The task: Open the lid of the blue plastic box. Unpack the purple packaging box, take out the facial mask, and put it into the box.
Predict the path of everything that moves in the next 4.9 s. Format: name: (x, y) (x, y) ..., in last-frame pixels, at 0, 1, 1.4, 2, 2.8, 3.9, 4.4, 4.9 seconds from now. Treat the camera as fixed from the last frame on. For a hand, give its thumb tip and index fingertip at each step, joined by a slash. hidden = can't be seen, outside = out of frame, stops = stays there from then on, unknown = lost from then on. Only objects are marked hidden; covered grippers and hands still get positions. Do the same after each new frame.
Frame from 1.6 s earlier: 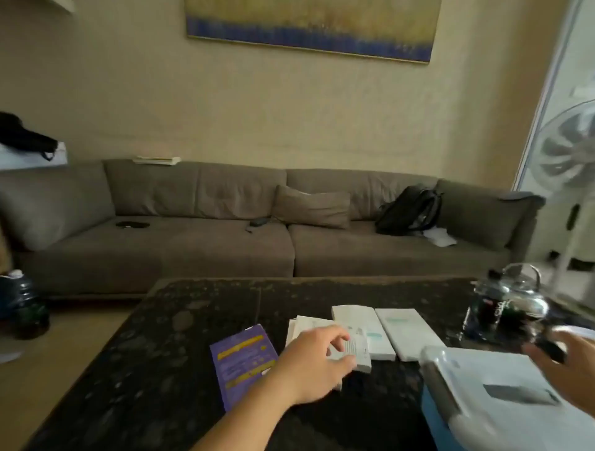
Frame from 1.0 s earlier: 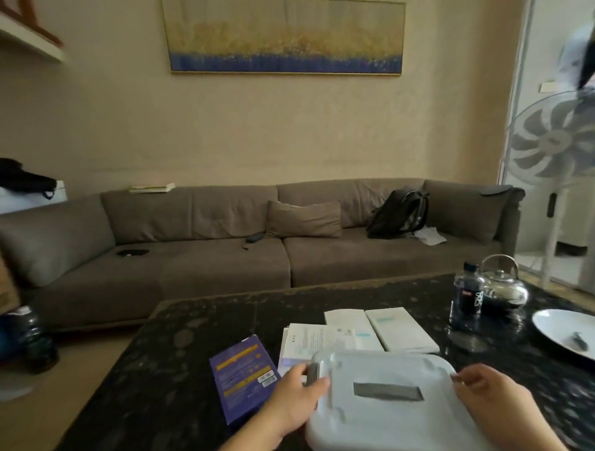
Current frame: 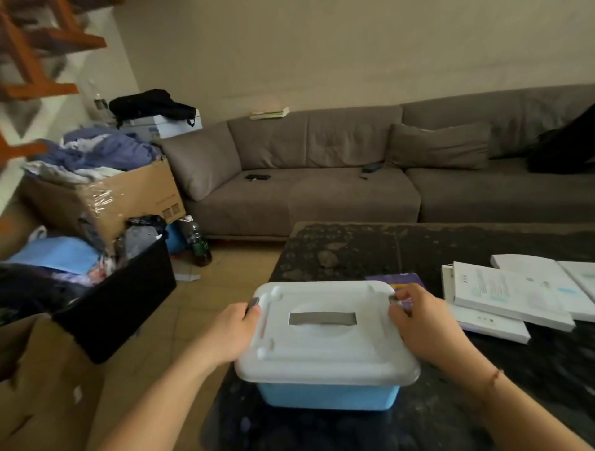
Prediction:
blue plastic box: (327, 392) (320, 322) stops
white plastic lid with gray handle: (324, 325) (323, 326) (322, 317) (319, 248) (321, 264) stops
purple packaging box: (398, 283) (398, 283) (398, 283) (398, 283) (399, 294) (471, 400) (486, 369) (505, 396)
left hand: (259, 299)/(259, 327) (242, 316)/(253, 314) (242, 306)/(245, 299) (271, 249)/(271, 247) (268, 277)/(280, 255) (456, 419)/(432, 389) (499, 372)/(459, 339) (483, 355)/(477, 340)
right hand: (388, 302)/(391, 295) (404, 322)/(401, 324) (398, 320)/(399, 326) (366, 248)/(370, 236) (400, 334)/(390, 298) (523, 431)/(500, 379) (514, 416)/(531, 363) (497, 363)/(496, 338)

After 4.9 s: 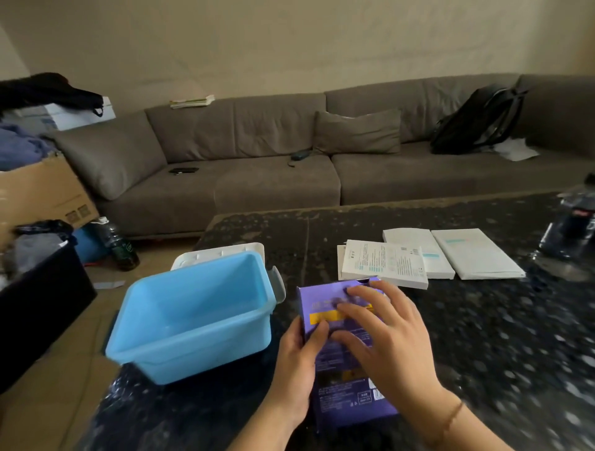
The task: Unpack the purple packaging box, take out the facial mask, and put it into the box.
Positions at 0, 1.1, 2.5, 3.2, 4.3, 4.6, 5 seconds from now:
purple packaging box: (346, 353) (347, 359) (344, 359) (342, 364) (342, 368) (340, 373) (334, 376)
left hand: (328, 322)/(332, 309) (333, 324)/(336, 309) (330, 322)/(333, 312) (331, 328)/(334, 315) (337, 329)/(336, 318) (332, 332)/(334, 317) (318, 332)/(320, 323)
right hand: (338, 326)/(342, 304) (347, 316)/(350, 312) (350, 320)/(349, 310) (362, 316)/(357, 317) (347, 323)/(355, 324) (349, 322)/(351, 324) (333, 324)/(331, 319)

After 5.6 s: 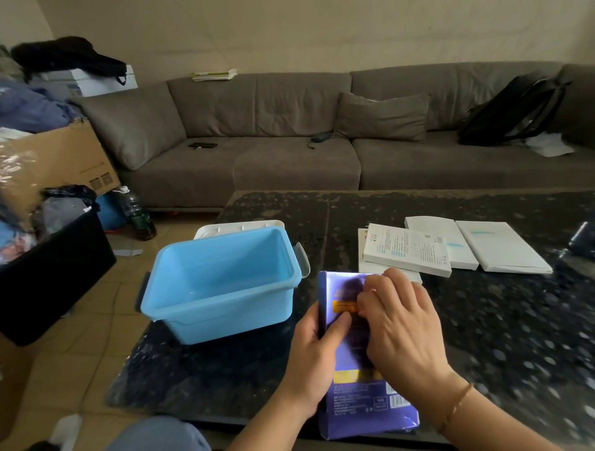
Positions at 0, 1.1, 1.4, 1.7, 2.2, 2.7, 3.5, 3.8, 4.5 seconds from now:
purple packaging box: (361, 355) (351, 373) (354, 379) (345, 378) (345, 380) (346, 335) (351, 340) (349, 341) (352, 351)
left hand: (351, 315)/(358, 301) (341, 337)/(349, 326) (337, 341)/(348, 324) (327, 339)/(340, 322) (331, 339)/(344, 325) (327, 316)/(334, 297) (300, 305)/(285, 323) (322, 333)/(333, 295) (349, 370)/(344, 310)
right hand: (377, 308)/(370, 310) (374, 290)/(373, 294) (374, 280)/(370, 282) (374, 335)/(352, 318) (380, 325)/(376, 313) (425, 240)/(398, 252) (428, 310)/(415, 311) (421, 312)/(398, 307) (377, 356)/(372, 353)

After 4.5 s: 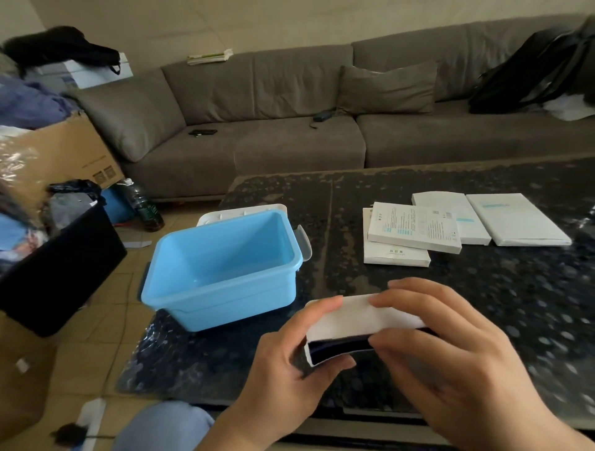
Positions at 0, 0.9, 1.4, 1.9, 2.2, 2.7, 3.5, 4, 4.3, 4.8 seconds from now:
purple packaging box: (358, 333) (385, 309) (384, 326) stops
blue and silver facial mask sachet: hidden hidden (312, 381) (269, 414) (244, 380) (188, 259) (225, 269) (226, 286) stops
left hand: (352, 354)/(343, 293) (329, 342)/(346, 312) (305, 362)/(312, 363) (234, 380)/(232, 373) (97, 385)/(140, 341) (170, 264)/(166, 236) (163, 255)/(166, 233) (159, 256)/(165, 236) (146, 265)/(153, 242) (307, 384)/(301, 380)
right hand: (380, 339)/(375, 336) (360, 354)/(354, 344) (316, 404)/(318, 418) (291, 410)/(294, 401) (245, 393)/(252, 368) (224, 208)/(239, 184) (251, 259)/(243, 256) (252, 236)/(244, 229) (267, 260)/(266, 230) (342, 378)/(357, 348)

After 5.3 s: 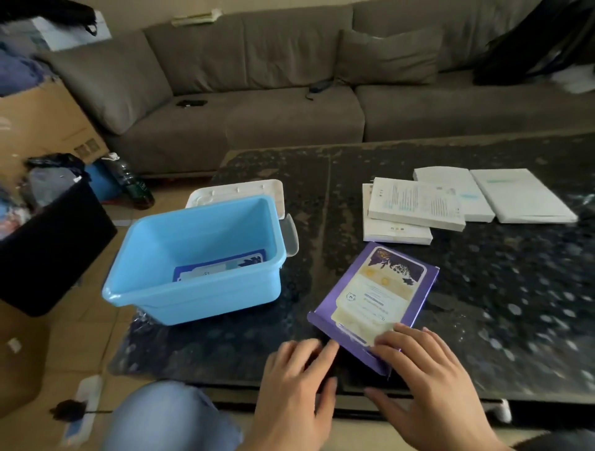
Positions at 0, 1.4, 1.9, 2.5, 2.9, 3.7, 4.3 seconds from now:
purple packaging box: (377, 302) (380, 286) (372, 304) (372, 304) (372, 304) (372, 304) (372, 298)
blue and silver facial mask sachet: hidden (321, 343) (215, 321) (223, 187) (229, 256) (220, 273) (219, 267)
left hand: (333, 386)/(339, 342) (289, 348)/(291, 349) (151, 321)/(157, 320) (98, 277)/(117, 272) (97, 267)/(117, 263) (99, 256)/(123, 255) (308, 375)/(309, 364)
right hand: (367, 390)/(373, 352) (374, 332)/(375, 333) (276, 352)/(282, 329) (227, 160)/(218, 171) (224, 242)/(223, 230) (235, 255)/(240, 263) (396, 262)/(396, 251)

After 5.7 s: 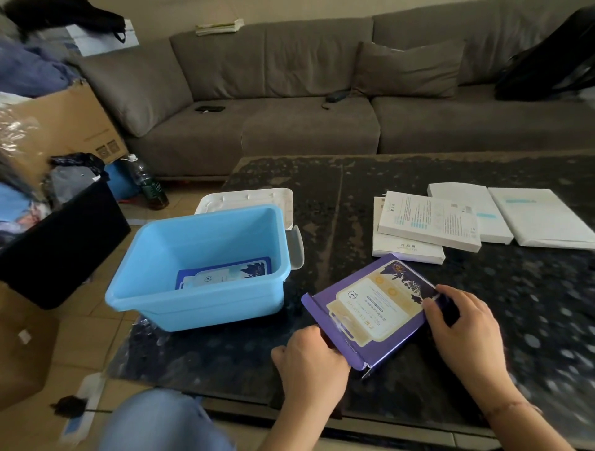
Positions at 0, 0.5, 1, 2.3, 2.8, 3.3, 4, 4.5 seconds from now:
purple packaging box: (374, 307) (374, 312) (322, 319) stops
blue and silver facial mask sachet: hidden (312, 363) (244, 377) (223, 327) (191, 217) (210, 270) (221, 278) (172, 269)
left hand: (349, 332)/(339, 347) (317, 356)/(316, 342) (207, 422)/(205, 402) (221, 368)/(224, 321) (138, 212)/(126, 181) (198, 277)/(207, 261) (190, 291)/(221, 271) (246, 273)/(251, 281)
right hand: (426, 303)/(437, 288) (425, 306)/(438, 289) (352, 337)/(350, 334) (263, 311)/(289, 288) (240, 201)/(237, 161) (228, 256)/(222, 251) (242, 283)/(251, 278) (339, 212)/(334, 199)

